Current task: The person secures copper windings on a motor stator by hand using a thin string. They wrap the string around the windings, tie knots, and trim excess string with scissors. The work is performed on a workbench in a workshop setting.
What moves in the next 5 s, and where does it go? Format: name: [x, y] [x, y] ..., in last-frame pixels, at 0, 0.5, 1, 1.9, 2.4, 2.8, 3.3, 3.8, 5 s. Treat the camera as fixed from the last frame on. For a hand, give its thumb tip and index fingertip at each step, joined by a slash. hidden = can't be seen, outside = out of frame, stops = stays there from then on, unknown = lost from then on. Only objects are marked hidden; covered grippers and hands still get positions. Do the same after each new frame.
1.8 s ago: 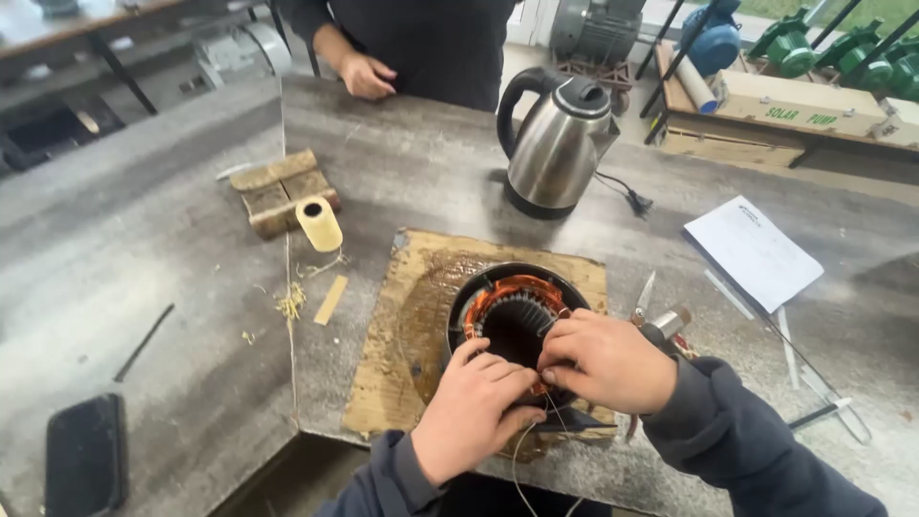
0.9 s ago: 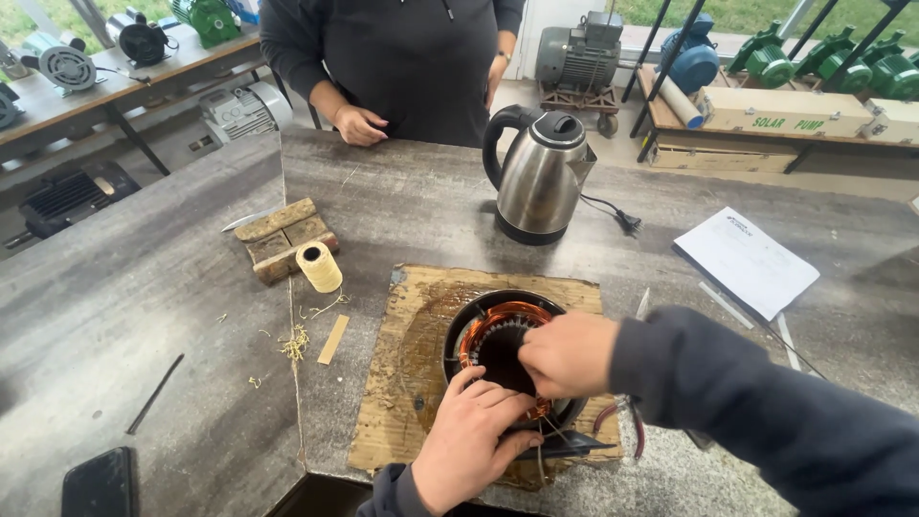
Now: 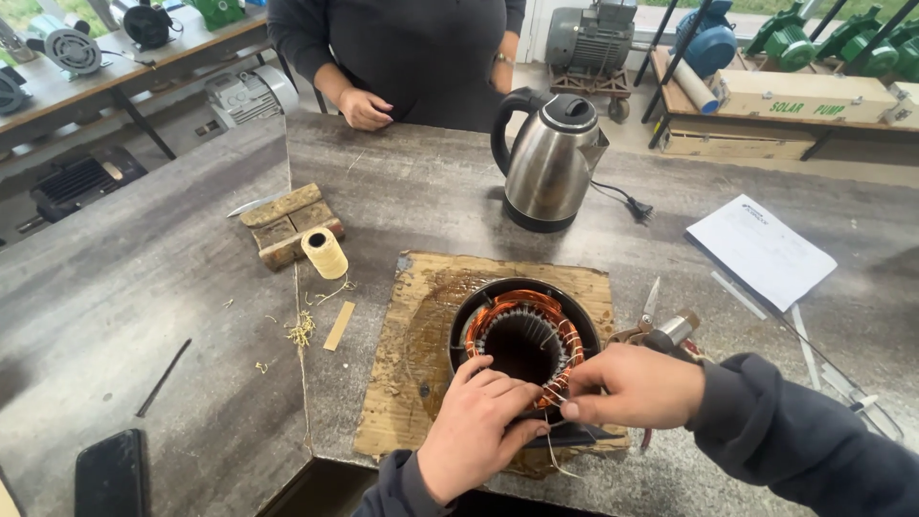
motor stator with copper windings: [524, 349] [521, 347] [521, 350] [514, 350] [516, 345] [521, 347] [529, 357] [527, 358] [550, 352]
thin white lacing string: [554, 409] [558, 415] [589, 405] [553, 392] [557, 401] [555, 372] [559, 397] [551, 393] [586, 384]
left hand: [544, 429]/[539, 393] [543, 433]/[537, 399] [545, 429]/[538, 394] [542, 429]/[533, 396] [542, 426]/[536, 393] [561, 451]/[542, 400] [557, 450]/[549, 400] [584, 456]/[540, 393] [599, 437]/[555, 380]
right hand: [575, 418]/[586, 415] [604, 403]/[593, 422] [667, 441]/[625, 435] [548, 372]/[547, 361] [580, 433]/[591, 436] [571, 354]/[566, 385] [571, 395]/[571, 421] [562, 379]/[562, 406] [597, 373]/[600, 404]

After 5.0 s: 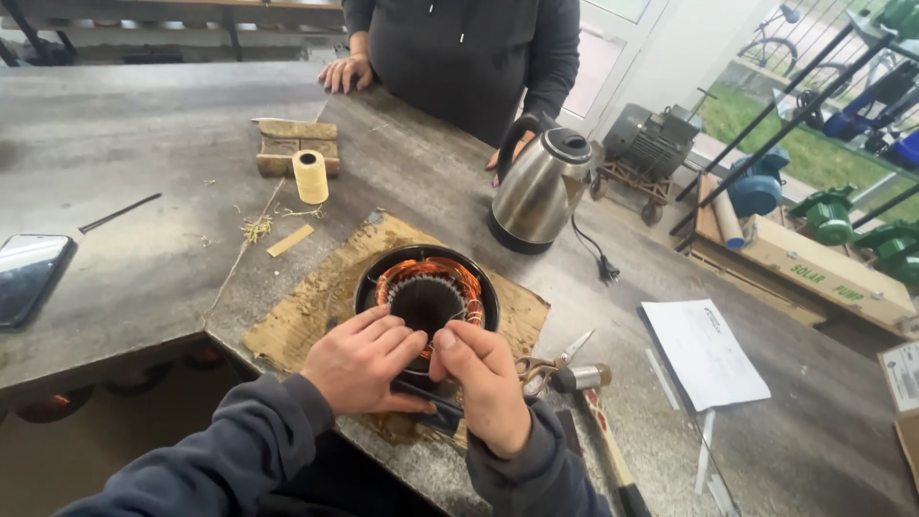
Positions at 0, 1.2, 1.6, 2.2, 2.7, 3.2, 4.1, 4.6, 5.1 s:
motor stator with copper windings: [427, 313] [413, 321] [404, 301] [407, 280] [407, 295] [389, 298] [384, 284] [379, 278] [387, 272]
thin white lacing string: [434, 342] [442, 358] [426, 336] [431, 299] [429, 297] [409, 288] [403, 286] [396, 285] [392, 282]
flat dark brown wedge tool: [567, 431] hidden hidden [548, 440] [547, 457] [543, 470] [387, 384] [399, 387] [381, 360]
left hand: [430, 406]/[418, 337] [431, 372]/[436, 363] [428, 344]/[450, 351] [406, 312]/[375, 299] [408, 307]/[380, 299] [392, 307]/[357, 296] [390, 301]/[358, 296] [377, 305]/[351, 295] [368, 304]/[346, 291]
right hand: [446, 335]/[438, 366] [471, 347]/[466, 388] [459, 325]/[446, 368] [545, 439]/[550, 434] [523, 440]/[550, 411] [520, 448]/[527, 427] [414, 328]/[403, 352] [439, 326]/[421, 347] [381, 313]/[387, 331]

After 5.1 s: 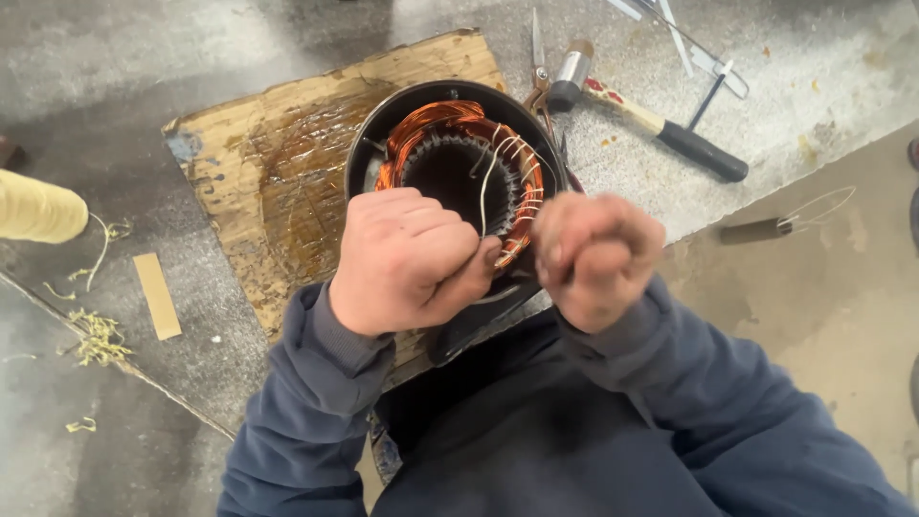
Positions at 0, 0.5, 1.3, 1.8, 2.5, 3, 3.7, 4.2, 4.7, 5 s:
motor stator with copper windings: [455, 190] [472, 184] [472, 182] [474, 185] [483, 186] [500, 194] [577, 231] [512, 214] [509, 218] [496, 213]
thin white lacing string: [482, 194] [480, 195] [467, 191] [459, 192] [472, 203] [465, 190] [680, 189] [637, 260] [625, 282] [669, 287]
flat dark brown wedge tool: [528, 267] [555, 272] [567, 277] [566, 276] [548, 266] [623, 155] hidden hidden [702, 212] [702, 212]
left hand: [497, 251]/[448, 268] [493, 247]/[451, 269] [483, 245]/[430, 272] [471, 241]/[423, 272] [479, 256]/[433, 284] [467, 247]/[436, 272] [664, 215]/[619, 232] [566, 259]/[553, 246] [568, 262]/[555, 251] [558, 266]/[549, 251]
right hand: [618, 264]/[567, 254] [674, 317]/[623, 298] [571, 305]/[581, 270] [576, 299]/[588, 268] [582, 297]/[586, 265] [613, 142]/[615, 110] [759, 180]/[692, 206] [890, 281]/[786, 272] [798, 384]/[770, 314] [786, 143]/[811, 151]

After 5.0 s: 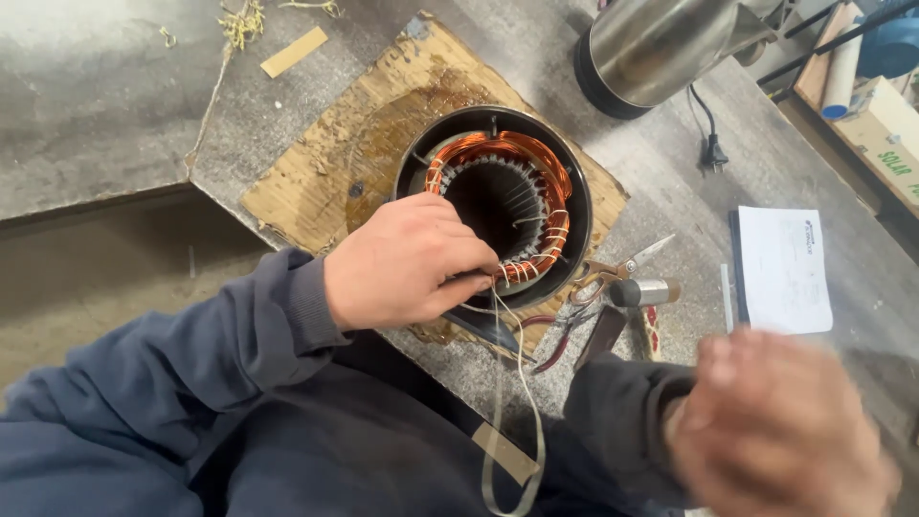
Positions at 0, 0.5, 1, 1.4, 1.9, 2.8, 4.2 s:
thin white lacing string: [523, 376] [494, 306] [494, 314] [516, 252] [518, 285] [520, 319] [554, 273]
left hand: [481, 289]/[489, 273] [484, 291]/[488, 276] [484, 291]/[486, 274] [482, 287]/[487, 270] [482, 290]/[487, 272] [484, 287]/[488, 269] [480, 290]/[471, 275]
right hand: [694, 352]/[705, 380] [507, 286]/[509, 264] [498, 287]/[510, 259] [558, 239]/[563, 229] [565, 288]/[555, 299] [644, 369]/[575, 361] [577, 299]/[538, 304]

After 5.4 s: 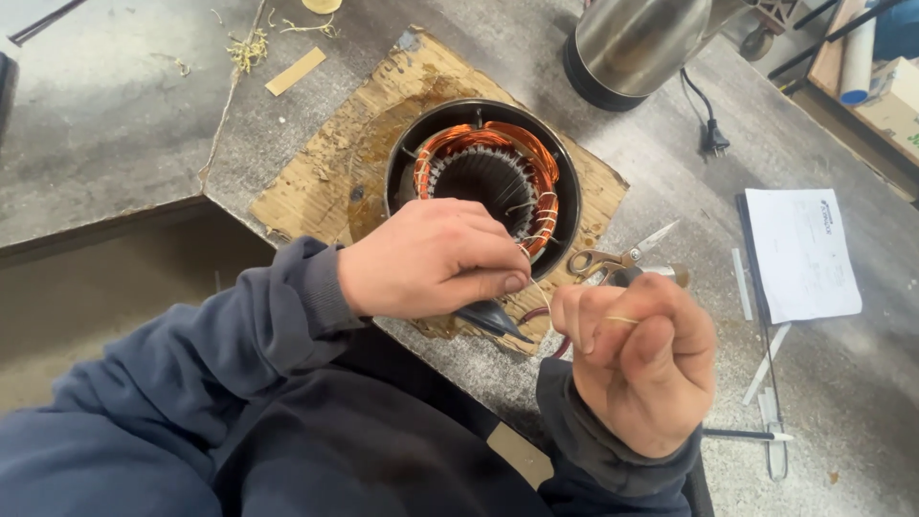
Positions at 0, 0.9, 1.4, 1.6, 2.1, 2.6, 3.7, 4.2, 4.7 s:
motor stator with copper windings: [482, 194] [495, 200] [493, 195] [491, 198] [489, 199] [493, 205] [505, 186] [496, 182] [476, 166]
thin white lacing string: [541, 292] [542, 282] [534, 242] [514, 243] [523, 293] [547, 273] [524, 291] [521, 283] [509, 305]
left hand: [516, 294]/[523, 279] [521, 303]/[516, 293] [505, 264]/[471, 270] [501, 278]/[481, 285] [499, 279]/[467, 286] [518, 292]/[526, 273] [495, 274]/[473, 231] [474, 267]/[474, 233] [451, 273]/[462, 225]
right hand: [668, 335]/[610, 356] [599, 371]/[558, 377] [755, 226]/[677, 216] [506, 292]/[558, 178] [517, 339]/[535, 314] [658, 354]/[590, 365] [567, 365]/[536, 381] [565, 390]/[605, 401] [603, 460]/[573, 449]

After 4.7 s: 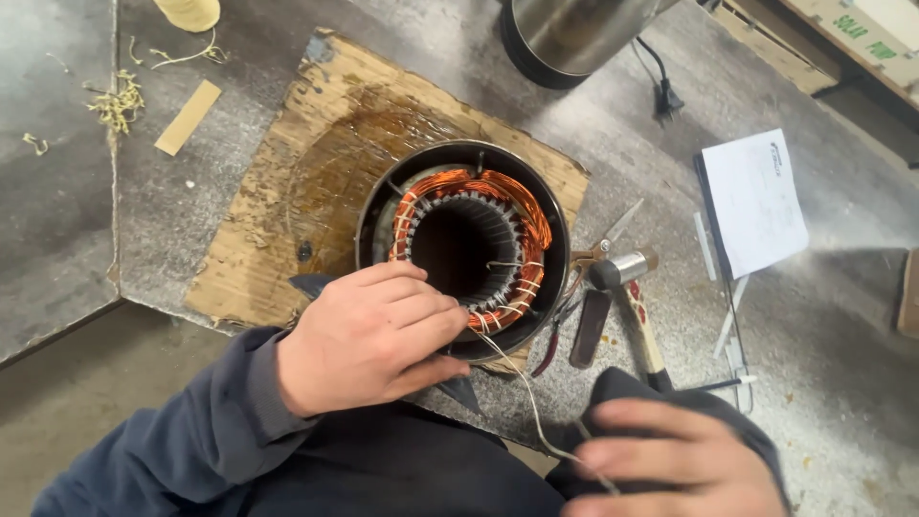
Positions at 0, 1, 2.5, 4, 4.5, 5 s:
motor stator with copper windings: [462, 248] [434, 240] [421, 225] [441, 243] [442, 245] [450, 249]
thin white lacing string: [528, 395] [465, 356] [430, 290] [486, 328] [457, 293] [436, 317]
left hand: [462, 372]/[463, 320] [441, 364]/[440, 315] [412, 338]/[425, 290] [453, 323]/[433, 310] [447, 329]/[433, 312] [444, 319]/[441, 308]
right hand: outside [470, 333]/[458, 309] [438, 328]/[442, 291] [607, 399]/[534, 325] [516, 285]/[511, 249] [466, 265]/[451, 211]

